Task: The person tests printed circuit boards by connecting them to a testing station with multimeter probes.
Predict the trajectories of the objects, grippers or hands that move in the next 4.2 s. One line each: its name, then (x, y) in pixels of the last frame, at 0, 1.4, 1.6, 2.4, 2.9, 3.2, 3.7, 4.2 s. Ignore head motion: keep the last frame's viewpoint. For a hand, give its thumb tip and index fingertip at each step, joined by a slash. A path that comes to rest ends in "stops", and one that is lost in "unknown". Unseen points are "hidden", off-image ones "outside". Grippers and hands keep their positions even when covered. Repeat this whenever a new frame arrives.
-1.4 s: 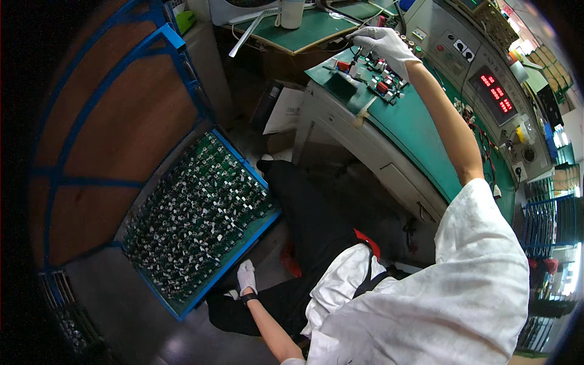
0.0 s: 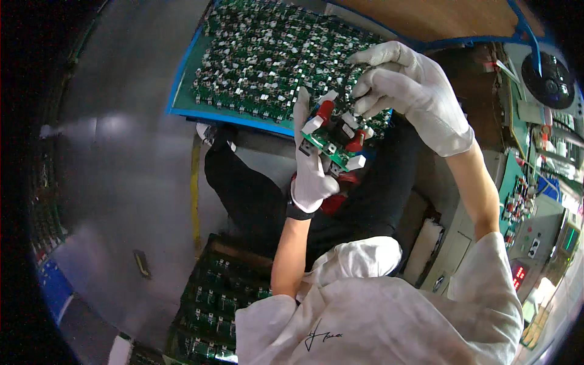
green circuit board with red capacitors: (333, 137) (187, 39) (194, 34) (207, 31) (208, 28) stops
left hand: (337, 157)/(296, 94) (203, 47)/(175, 38) (208, 41)/(184, 32) (218, 39)/(196, 29) (215, 35)/(199, 30) (214, 37)/(197, 32) (214, 40)/(214, 43) (201, 46)/(202, 47)
right hand: (375, 73)/(356, 65) (196, 17)/(198, 17) (202, 12)/(205, 12) (215, 11)/(218, 11) (214, 9)/(215, 9) (219, 12)/(218, 11) (229, 10)/(227, 7) (253, 2)/(249, 0)

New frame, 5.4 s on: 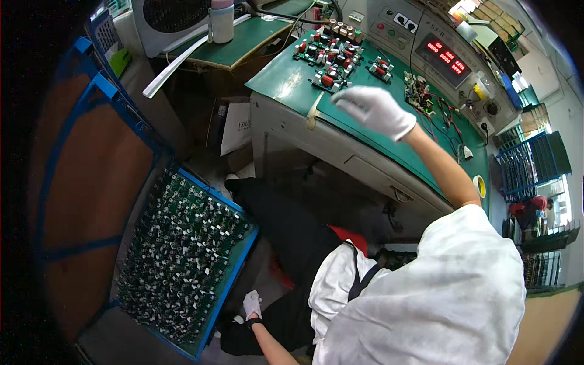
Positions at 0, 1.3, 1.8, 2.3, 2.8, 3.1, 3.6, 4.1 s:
green circuit board with red capacitors: (328, 81) (313, 86) (170, 261) (173, 333) (152, 349) (148, 342) (146, 329) (147, 330)
left hand: (254, 291)/(255, 293) (241, 291)/(240, 291) (230, 247)/(187, 261) (183, 304)/(164, 329) (158, 336)/(151, 353) (153, 332)/(146, 347) (153, 321)/(145, 335) (153, 327)/(146, 331)
right hand: (338, 107)/(333, 102) (319, 59)/(325, 66) (173, 207)/(182, 216) (151, 318)/(157, 318) (138, 346)/(143, 343) (134, 342)/(137, 337) (133, 325)/(132, 322) (133, 320)/(131, 316)

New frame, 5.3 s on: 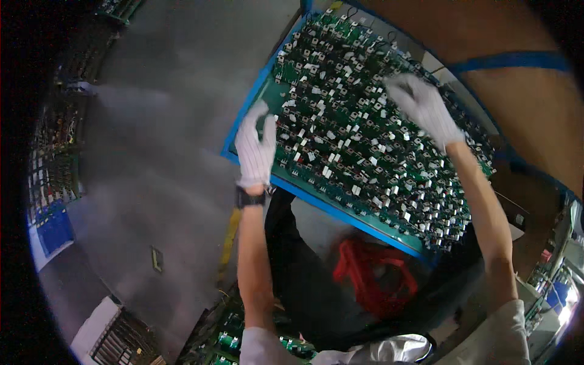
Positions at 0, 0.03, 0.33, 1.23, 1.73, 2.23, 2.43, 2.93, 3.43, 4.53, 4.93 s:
green circuit board with red capacitors: hidden hidden hidden (519, 341) (519, 341) (521, 336) (519, 344) outside (483, 345) (261, 105) (280, 76)
left hand: (277, 108)/(269, 96) (289, 122)/(282, 110) (393, 250)/(394, 237) (352, 233)/(347, 226) (353, 236)/(348, 230) (351, 230)/(348, 221) (354, 231)/(350, 223) (453, 313)/(470, 304) (477, 304)/(457, 269) (282, 113)/(234, 84) (292, 86)/(259, 62)
right hand: (394, 80)/(391, 73) (413, 105)/(408, 97) (461, 253)/(459, 243) (510, 351)/(513, 350) (514, 337)/(516, 336) (516, 338)/(517, 338) (521, 343)/(522, 344) outside/(529, 360) (514, 346)/(506, 338) (296, 62)/(301, 73) (277, 53)/(287, 54)

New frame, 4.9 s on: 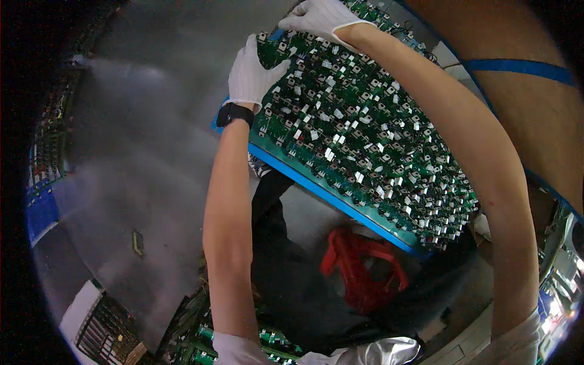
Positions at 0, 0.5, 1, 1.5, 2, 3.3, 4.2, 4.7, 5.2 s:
green circuit board with red capacitors: (271, 51) (272, 55) (264, 61) (268, 55) (269, 54) (271, 55) hidden hidden hidden
left hand: (283, 63)/(250, 36) (286, 66)/(254, 40) (271, 67)/(254, 45) (275, 55)/(260, 44) (275, 56)/(261, 42) (269, 47)/(262, 41) (383, 254)/(382, 244) (343, 229)/(340, 221) (344, 229)/(338, 222)
right hand: (272, 25)/(282, 28) (284, 25)/(296, 27) (283, 26)/(296, 30) (279, 23)/(294, 24) (289, 19)/(309, 19) (407, 139)/(403, 132) (466, 320)/(469, 313) (490, 349)/(493, 351) (497, 342)/(498, 344)

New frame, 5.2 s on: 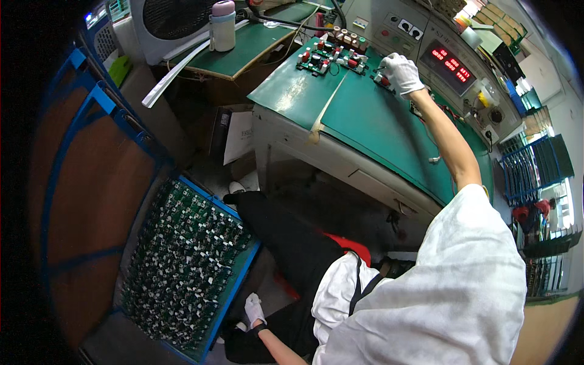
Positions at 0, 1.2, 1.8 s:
green circuit board with red capacitors: (384, 80) (196, 311) (179, 355)
left hand: (254, 294)/(253, 294) (198, 298)/(179, 282) (186, 360)/(174, 359)
right hand: (379, 69)/(382, 63) (175, 322)/(174, 315) outside/(165, 357)

